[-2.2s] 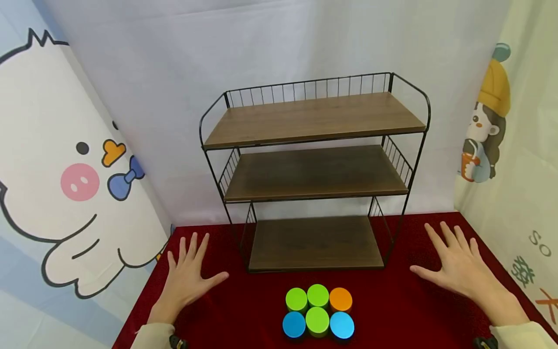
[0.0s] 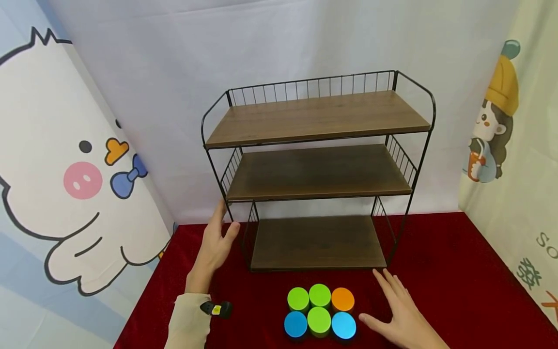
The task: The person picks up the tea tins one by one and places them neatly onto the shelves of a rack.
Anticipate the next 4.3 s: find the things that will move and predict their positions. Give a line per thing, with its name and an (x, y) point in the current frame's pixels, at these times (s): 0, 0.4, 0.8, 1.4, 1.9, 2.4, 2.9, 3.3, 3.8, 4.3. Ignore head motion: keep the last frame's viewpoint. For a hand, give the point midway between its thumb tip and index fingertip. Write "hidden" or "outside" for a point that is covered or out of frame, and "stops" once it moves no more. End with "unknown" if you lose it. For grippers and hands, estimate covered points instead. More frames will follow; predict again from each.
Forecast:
left hand: (231, 206) (236, 205) (234, 203) (233, 201) (235, 203) (238, 210) (239, 216) (241, 218) (241, 219) (239, 223)
right hand: (358, 283) (352, 293) (346, 301) (344, 307) (340, 314) (337, 315) (333, 317) (333, 319) (334, 321) (334, 307)

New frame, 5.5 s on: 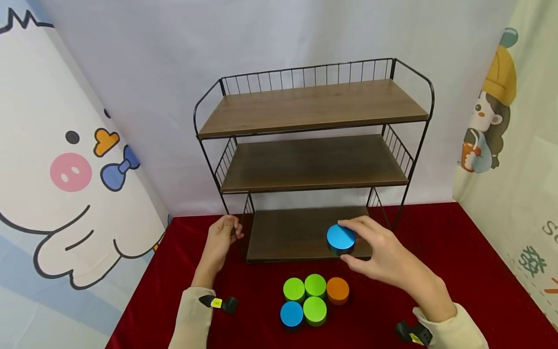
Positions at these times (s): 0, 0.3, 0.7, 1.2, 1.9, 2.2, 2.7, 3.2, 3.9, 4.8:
blue round tea tin: (341, 239) (343, 226) (347, 205) (353, 177) (365, 134) (367, 121) (367, 108) (372, 102) stops
right hand: (334, 237) (336, 224) (340, 206) (345, 179) (357, 140) (360, 128) (360, 115) (366, 109) (367, 107) (390, 110)

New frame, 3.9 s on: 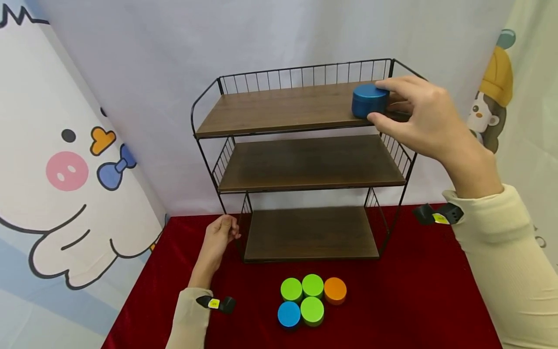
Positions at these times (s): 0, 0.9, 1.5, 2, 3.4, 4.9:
right hand: (365, 107) (388, 110) (389, 167) (369, 208) (343, 266) (324, 286)

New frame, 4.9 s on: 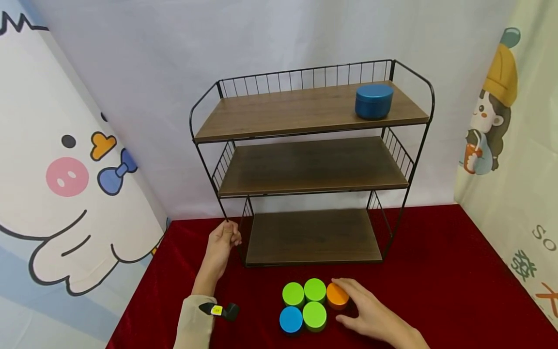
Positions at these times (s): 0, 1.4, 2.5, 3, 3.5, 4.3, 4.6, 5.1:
orange round tea tin: (337, 296) (339, 292) (327, 259) (319, 254) (313, 248) (302, 241) (295, 240) (291, 240)
right hand: (326, 290) (327, 284) (316, 253) (309, 249) (303, 243) (292, 237) (285, 237) (282, 235)

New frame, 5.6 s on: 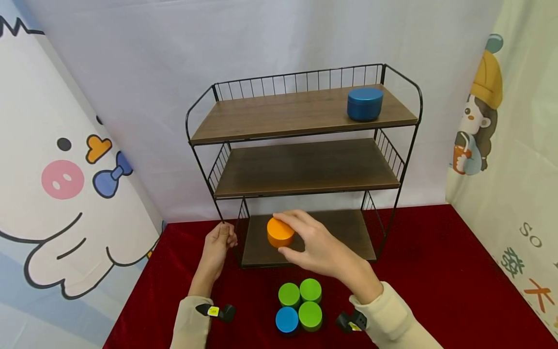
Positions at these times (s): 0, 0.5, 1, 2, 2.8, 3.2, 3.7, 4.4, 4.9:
orange round tea tin: (280, 232) (277, 227) (274, 218) (270, 191) (259, 178) (254, 166) (254, 145) (252, 119) (253, 115)
right hand: (273, 230) (269, 225) (267, 218) (263, 192) (254, 179) (249, 170) (250, 150) (247, 126) (249, 120)

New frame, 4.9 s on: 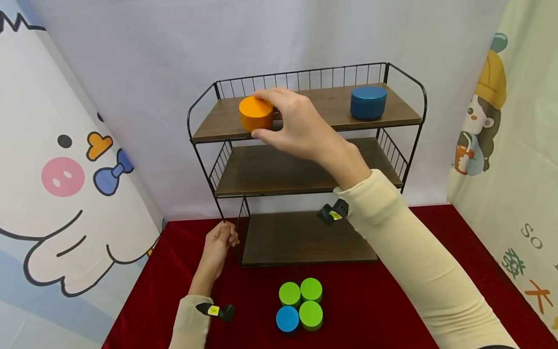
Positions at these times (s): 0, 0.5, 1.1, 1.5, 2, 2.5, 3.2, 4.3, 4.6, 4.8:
right hand: (252, 119) (252, 122) (255, 116) (263, 113) (287, 143) (289, 198) (308, 235) (323, 272) (319, 278) (316, 280)

